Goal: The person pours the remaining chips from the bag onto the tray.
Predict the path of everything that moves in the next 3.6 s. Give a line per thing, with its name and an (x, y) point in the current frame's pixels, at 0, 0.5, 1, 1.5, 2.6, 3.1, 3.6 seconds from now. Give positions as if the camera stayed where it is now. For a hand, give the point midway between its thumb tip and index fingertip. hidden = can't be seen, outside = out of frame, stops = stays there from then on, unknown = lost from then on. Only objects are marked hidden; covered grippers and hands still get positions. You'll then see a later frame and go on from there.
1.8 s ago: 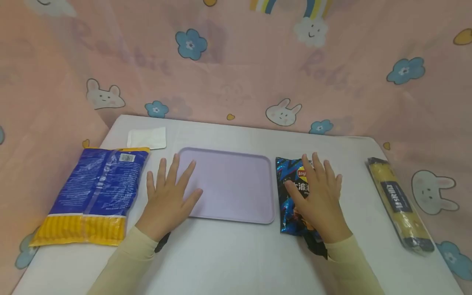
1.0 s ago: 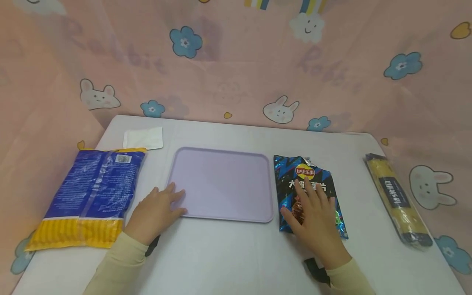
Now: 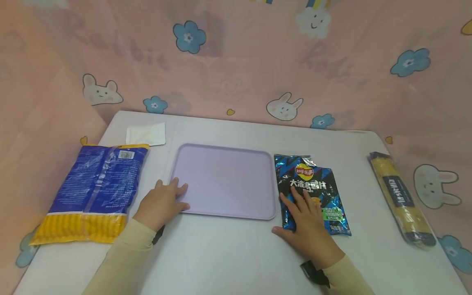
blue and black Lay's chip bag: (310, 194) (313, 193) (329, 180) (324, 174) (291, 163) (299, 144) (270, 158)
right hand: (282, 209) (294, 196) (343, 189) (360, 183) (336, 156) (352, 138) (313, 147)

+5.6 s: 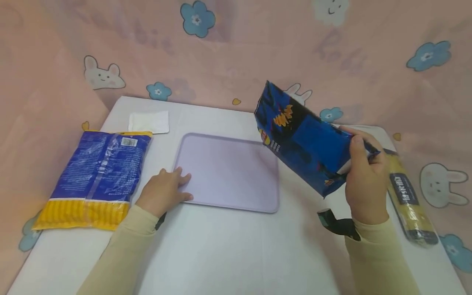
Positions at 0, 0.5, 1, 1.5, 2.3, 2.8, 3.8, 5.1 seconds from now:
blue and black Lay's chip bag: hidden (291, 153) (294, 154) (288, 152) (222, 133) (219, 140) (231, 147) (243, 174)

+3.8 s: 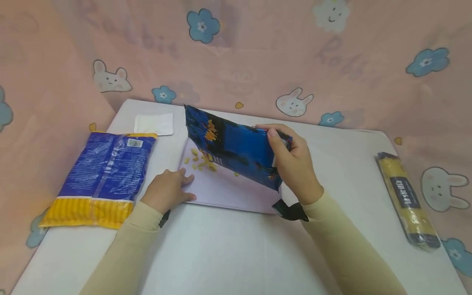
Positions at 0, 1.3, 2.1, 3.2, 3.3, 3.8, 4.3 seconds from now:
blue and black Lay's chip bag: (235, 147) (246, 174) (264, 175) (288, 165) (286, 162) (266, 153) (243, 141)
right hand: (265, 132) (277, 154) (295, 160) (323, 145) (321, 142) (294, 126) (266, 114)

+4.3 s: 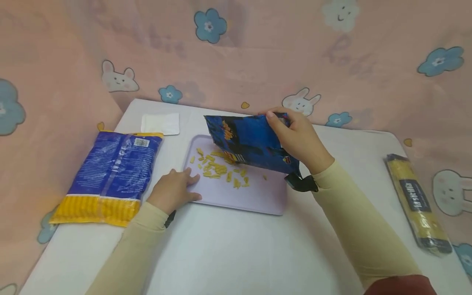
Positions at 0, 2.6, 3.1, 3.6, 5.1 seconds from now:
blue and black Lay's chip bag: (249, 142) hidden (274, 155) hidden (374, 174)

